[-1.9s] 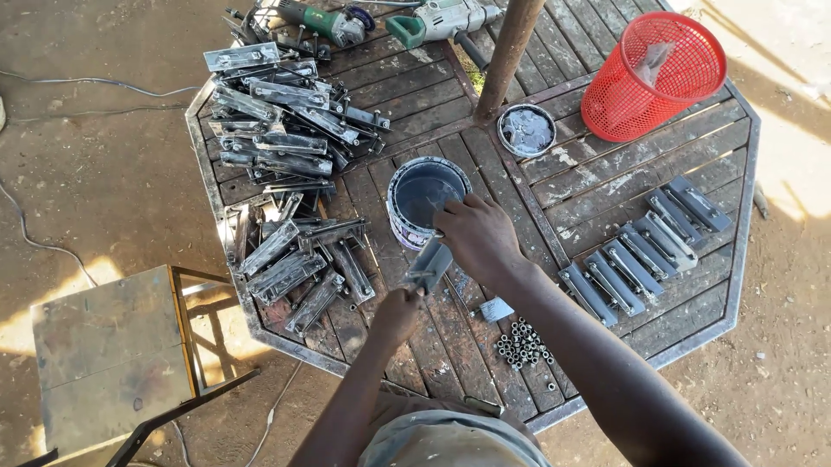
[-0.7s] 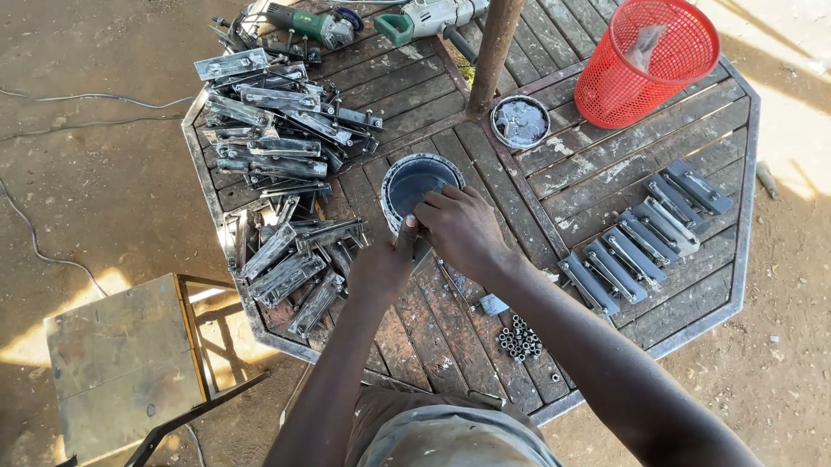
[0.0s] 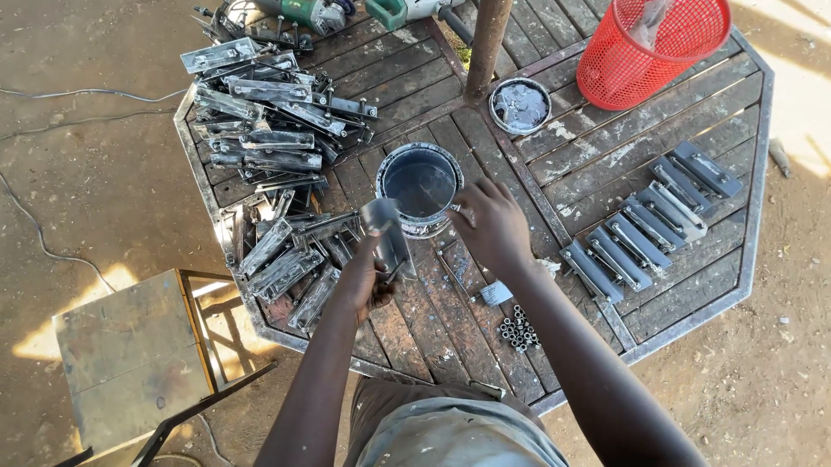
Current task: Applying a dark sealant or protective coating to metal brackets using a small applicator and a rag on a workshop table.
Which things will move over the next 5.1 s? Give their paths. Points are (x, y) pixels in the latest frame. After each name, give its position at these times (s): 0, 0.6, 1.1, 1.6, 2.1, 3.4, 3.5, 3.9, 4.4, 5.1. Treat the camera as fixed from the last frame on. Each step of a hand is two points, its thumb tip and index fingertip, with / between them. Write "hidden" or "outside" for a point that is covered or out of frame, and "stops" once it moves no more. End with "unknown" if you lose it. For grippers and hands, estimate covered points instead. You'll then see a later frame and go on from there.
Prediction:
grey angle bracket: (387, 237) (338, 265) (350, 253) (365, 241) (372, 230) (333, 242) (335, 239) (339, 239) (356, 227) (372, 244)
paintbrush with rag around its handle: (504, 291) (510, 287) (500, 260) (443, 262) (463, 252) (420, 171) (424, 164) (456, 224) (463, 225) (484, 229)
left hand: (380, 228)/(384, 269) (325, 265)/(353, 280) (338, 252)/(364, 267) (353, 244)/(378, 260) (355, 238)/(382, 255) (328, 245)/(346, 269) (330, 243)/(348, 267) (315, 238)/(348, 250) (328, 231)/(364, 244) (376, 268)/(386, 281)
right hand: (446, 214)/(455, 202) (511, 278)/(509, 267) (504, 275)/(504, 259) (452, 279)/(445, 260) (472, 268)/(467, 254) (423, 174)/(431, 162) (428, 166)/(435, 154) (476, 232)/(477, 219) (480, 234)/(483, 220) (512, 224)/(510, 229)

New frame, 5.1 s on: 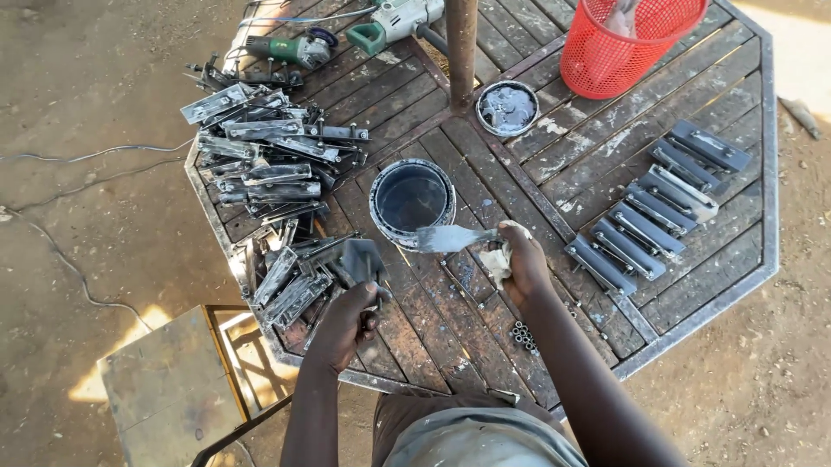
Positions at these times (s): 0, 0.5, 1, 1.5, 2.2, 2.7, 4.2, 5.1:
grey angle bracket: (364, 266) (346, 289) (352, 305) (362, 301) (394, 298) (371, 331) (372, 352) (381, 342)
square steel U-bolt: (464, 283) (464, 283) (464, 283) (464, 283) (464, 283) (464, 283) (450, 308) (412, 322)
paintbrush with rag around its handle: (473, 237) (450, 267) (427, 273) (436, 257) (482, 299) (504, 280) stops
left hand: (369, 288)/(382, 300) (345, 329)/(364, 333) (338, 360)/(349, 333) (344, 352)/(357, 321) (387, 319)/(371, 336) (378, 330)/(356, 346) (390, 377)/(357, 356) (401, 376)/(368, 348)
right hand: (501, 229)/(500, 234) (475, 250)/(469, 260) (450, 246)/(445, 256) (460, 228)/(456, 238) (496, 288)/(501, 292) (463, 276)/(464, 274) (443, 265)/(431, 272) (412, 287)/(395, 295)

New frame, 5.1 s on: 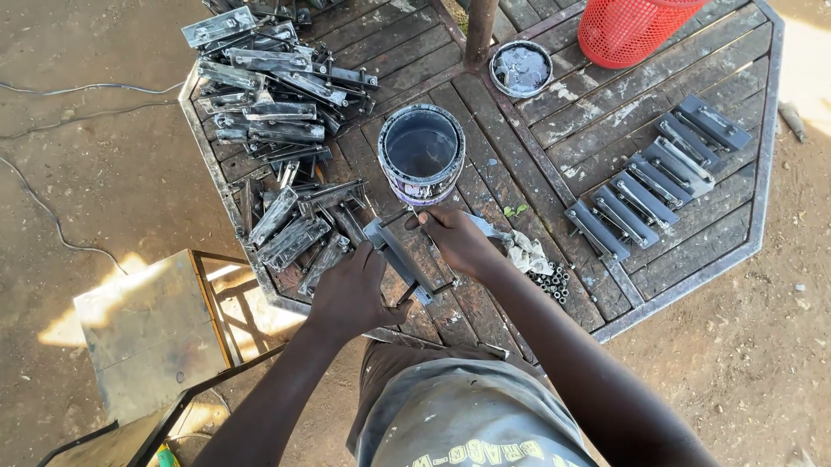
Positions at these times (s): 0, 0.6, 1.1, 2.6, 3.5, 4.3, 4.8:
grey angle bracket: (397, 261) (401, 257) (402, 255) (650, 157) (709, 124) stops
square steel U-bolt: (426, 249) (423, 250) (413, 253) (660, 145) hidden (709, 123) (709, 123)
grey angle bracket: (348, 226) (348, 226) (348, 226) (348, 226) (348, 226) (341, 222) (384, 255)
left hand: (407, 307)/(375, 278) (404, 304)/(382, 274) (414, 298)/(383, 273) (434, 283)/(422, 280) (425, 217)/(416, 223) (360, 218)/(345, 218) (379, 243)/(373, 250)
right hand: (428, 216)/(408, 226) (426, 216)/(419, 223) (410, 233)/(417, 231) (666, 156)/(676, 136) (546, 162)/(556, 146) (355, 215)/(364, 224) (381, 250)/(389, 246)

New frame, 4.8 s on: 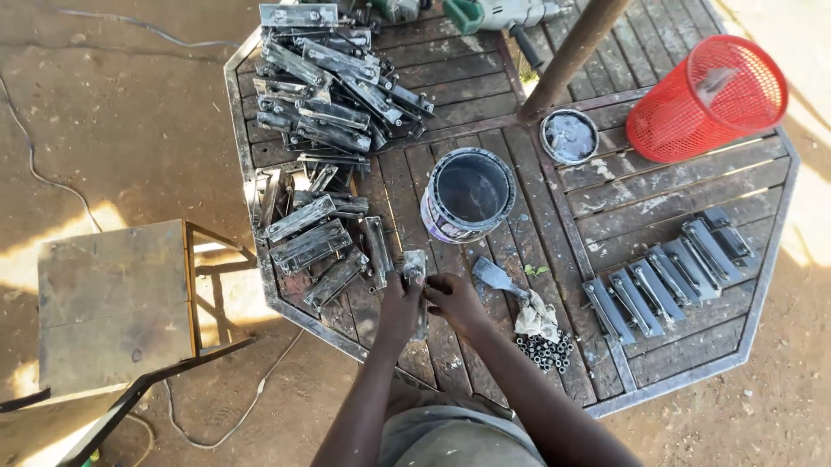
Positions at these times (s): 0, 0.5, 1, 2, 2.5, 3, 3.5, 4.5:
paintbrush with rag around its handle: (517, 294) (517, 294) (517, 294) (517, 294) (517, 294) (499, 280) (499, 282) (479, 180)
grey angle bracket: (414, 288) (356, 287) (392, 268) (414, 294) (436, 281) (400, 289) (386, 281) (383, 258)
square steel U-bolt: (423, 292) (472, 273) (416, 276) hidden hidden (444, 275) stops
left hand: (423, 280)/(412, 283) (358, 280)/(354, 285) (394, 285)/(399, 294) (399, 278)/(406, 285) (422, 323)/(421, 336) (397, 312)/(397, 310) (386, 298)/(381, 304) (375, 274)/(375, 277)
right hand: (420, 286)/(424, 281) (475, 278)/(476, 278) (409, 305)/(420, 299) (422, 272)/(437, 252) (455, 252)/(461, 252) (497, 283)/(506, 280) (511, 293)/(518, 284) (484, 163)/(487, 159)

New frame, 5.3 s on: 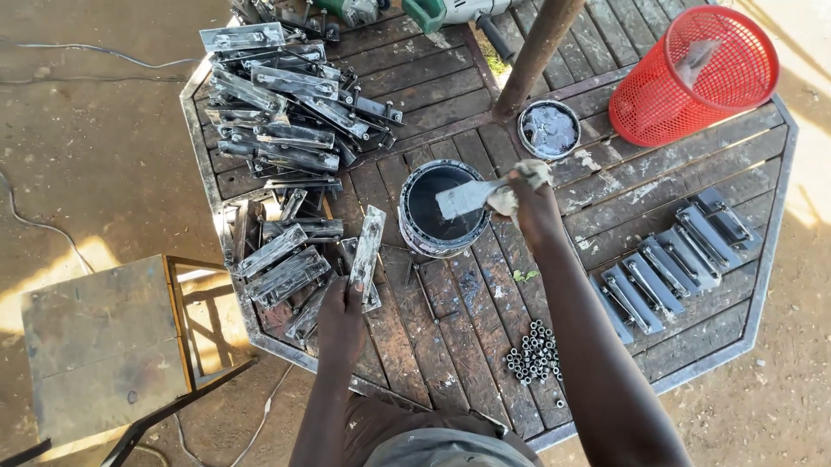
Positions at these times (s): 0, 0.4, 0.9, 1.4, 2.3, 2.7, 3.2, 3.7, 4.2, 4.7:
paintbrush with rag around its handle: (491, 192) (513, 200) (489, 200) (486, 201) (538, 183) (525, 196) (548, 181) (555, 178) (554, 189) (567, 200)
grey angle bracket: (366, 254) (371, 244) (387, 237) (400, 237) (410, 222) (419, 216) (425, 220) (423, 225) (435, 211) (447, 202)
left hand: (350, 280)/(357, 287) (359, 270)/(345, 265) (354, 254)/(369, 260) (367, 244)/(377, 237) (360, 242)/(364, 235) (375, 237)/(388, 240) (379, 233)/(397, 245) (382, 241)/(391, 252) (397, 232)/(398, 250) (409, 227)/(407, 246)
right hand: (517, 178)/(510, 186) (514, 195)/(520, 191) (498, 186)/(502, 183) (488, 185)/(488, 181) (541, 176)/(547, 170) (520, 187)/(526, 178) (541, 173)/(549, 166) (551, 174)/(560, 162) (541, 185)/(544, 170) (544, 196)/(553, 177)

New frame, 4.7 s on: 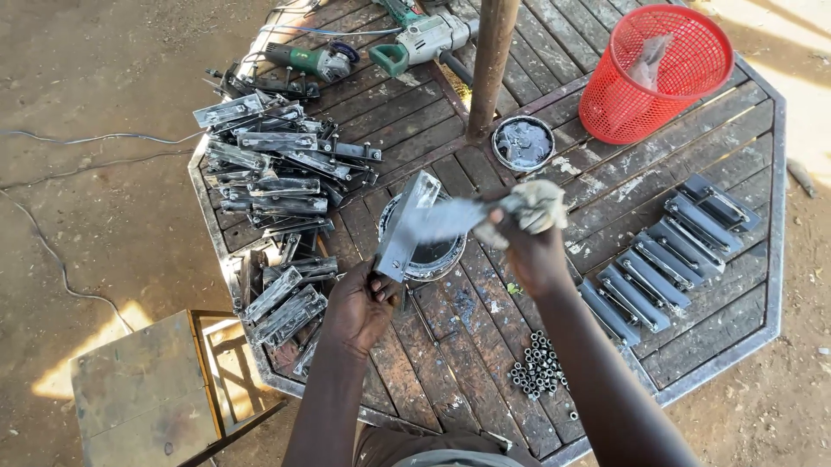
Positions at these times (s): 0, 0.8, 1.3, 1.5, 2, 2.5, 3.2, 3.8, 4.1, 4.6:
paintbrush with rag around its handle: (484, 213) (490, 221) (491, 234) (489, 266) (506, 246) (547, 199) (505, 238) (513, 225) (564, 206) (511, 255)
grey angle bracket: (408, 227) (427, 230) (426, 232) (417, 232) (427, 236) (438, 244) (447, 246) (444, 257) (429, 260) (406, 273)
left hand: (375, 254)/(375, 273) (386, 259)/(387, 274) (387, 261)/(390, 275) (381, 263)/(382, 280) (390, 266)/(390, 280) (399, 273)/(397, 288) (409, 267)/(419, 268) (401, 273)/(417, 275) (389, 281)/(394, 274) (386, 304)/(388, 295)
right hand: (487, 209)/(494, 191) (496, 212)/(498, 194) (483, 244)/(485, 236) (477, 269)/(475, 254) (504, 236)/(509, 218) (545, 190)/(554, 173) (509, 229)/(509, 215) (515, 217)/(520, 204) (568, 198)/(574, 192) (517, 247)/(522, 246)

